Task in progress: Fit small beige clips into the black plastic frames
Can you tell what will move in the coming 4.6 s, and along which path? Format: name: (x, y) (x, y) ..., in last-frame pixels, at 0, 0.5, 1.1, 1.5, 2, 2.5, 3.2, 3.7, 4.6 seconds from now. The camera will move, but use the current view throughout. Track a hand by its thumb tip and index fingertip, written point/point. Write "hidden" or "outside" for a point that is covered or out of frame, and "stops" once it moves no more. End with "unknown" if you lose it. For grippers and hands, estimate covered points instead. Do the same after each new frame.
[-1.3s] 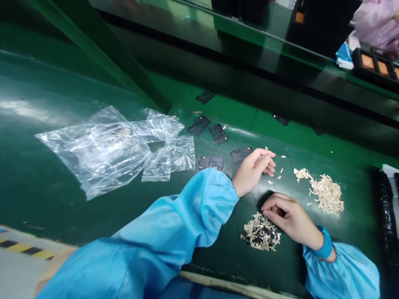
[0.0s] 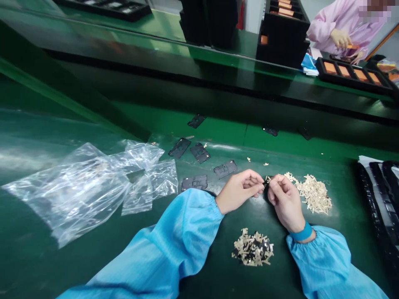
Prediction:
small beige and black clip: (267, 181) (265, 185) (262, 186) (263, 186) (267, 184) (264, 183) (262, 188) (274, 178) (258, 194)
left hand: (266, 188)/(262, 185) (266, 186)/(262, 186) (263, 183)/(261, 186) (259, 187)/(265, 189) (253, 180)/(258, 183) (259, 183)/(264, 184) (259, 186)/(260, 190) (259, 194)/(259, 189) (250, 155)/(251, 153)
right hand: (271, 180)/(272, 186) (267, 185)/(268, 190) (262, 188)/(264, 192) (265, 186)/(265, 190) (268, 186)/(270, 188) (267, 188)/(268, 189) (266, 190)/(262, 190) (274, 180)/(274, 179) (264, 193)/(262, 199)

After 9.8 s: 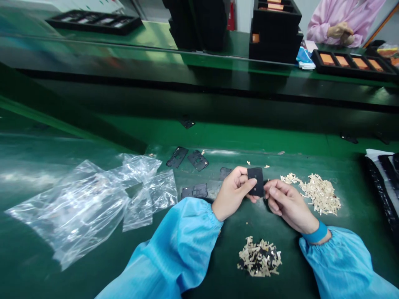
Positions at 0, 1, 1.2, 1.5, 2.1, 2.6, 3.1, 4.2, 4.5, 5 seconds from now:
black plastic frame: (255, 182) (257, 187) stops
small beige and black clip: (265, 184) (272, 180) (271, 181) (271, 185) (270, 186) (268, 190) (270, 189) (271, 189) hidden hidden
right hand: (269, 188)/(265, 191) (277, 186)/(276, 179) (276, 187)/(274, 180) (276, 187)/(274, 188) (275, 188)/(272, 192) (273, 192)/(270, 196) (275, 190)/(274, 191) (276, 191)/(273, 194) (272, 197)/(272, 187) (267, 198)/(270, 185)

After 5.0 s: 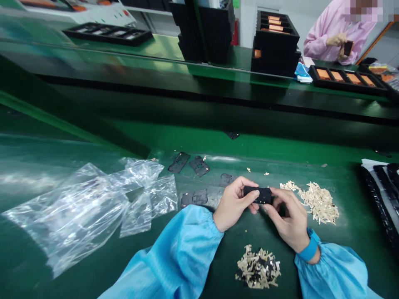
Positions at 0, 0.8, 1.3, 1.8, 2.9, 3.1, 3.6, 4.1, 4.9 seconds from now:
black plastic frame: (258, 195) (260, 199) (260, 197) (260, 198) (306, 148) stops
left hand: (262, 191)/(254, 189) (265, 196)/(257, 192) (265, 196)/(257, 193) (265, 196)/(259, 192) (253, 176)/(258, 180) (251, 176)/(257, 180) (252, 177)/(258, 182) (253, 178)/(258, 184) (262, 192)/(258, 199)
right hand: (267, 205)/(270, 192) (270, 203)/(270, 190) (271, 203)/(274, 194) (268, 200)/(268, 191) (276, 193)/(273, 182) (256, 241)/(249, 233) (259, 223)/(255, 224) (253, 235)/(251, 240) (271, 193)/(270, 189)

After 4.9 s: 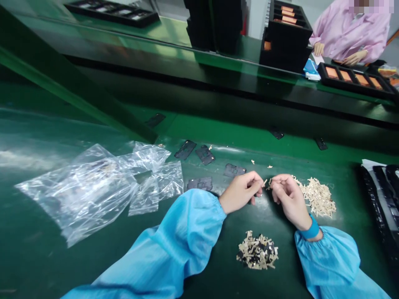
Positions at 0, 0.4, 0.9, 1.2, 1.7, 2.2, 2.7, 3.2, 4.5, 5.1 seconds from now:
small beige and black clip: (269, 184) (266, 189) (266, 189) (266, 191) (266, 191) (270, 186) (269, 186) (267, 186) (268, 187) (264, 193)
left hand: (265, 183)/(260, 189) (264, 186)/(262, 192) (264, 188)/(265, 193) (262, 191)/(264, 196) (262, 192)/(265, 196) (260, 183)/(262, 189) (264, 187)/(268, 187) (263, 187)/(265, 190) (261, 188)/(263, 193) (258, 200)/(260, 193)
right hand: (273, 184)/(272, 181) (268, 189)/(270, 193) (268, 188)/(269, 194) (267, 191)/(268, 196) (267, 191)/(268, 197) (272, 188)/(273, 191) (271, 189)/(272, 192) (271, 190)/(268, 190) (274, 188)/(272, 190) (266, 195)/(266, 203)

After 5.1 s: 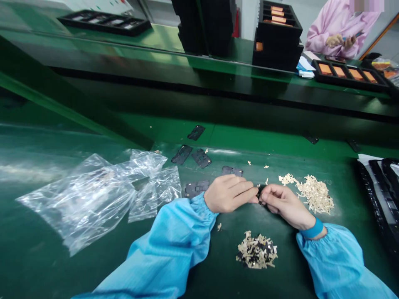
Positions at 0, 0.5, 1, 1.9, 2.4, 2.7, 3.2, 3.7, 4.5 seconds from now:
black plastic frame: (232, 172) (232, 172) (234, 170) (255, 180) stops
left hand: (255, 201)/(257, 193) (257, 199)/(257, 191) (231, 177)/(236, 170) (260, 180)/(246, 182) stops
right hand: (262, 195)/(263, 203) (262, 203)/(266, 207) (265, 192)/(267, 199) (263, 194)/(265, 195) stops

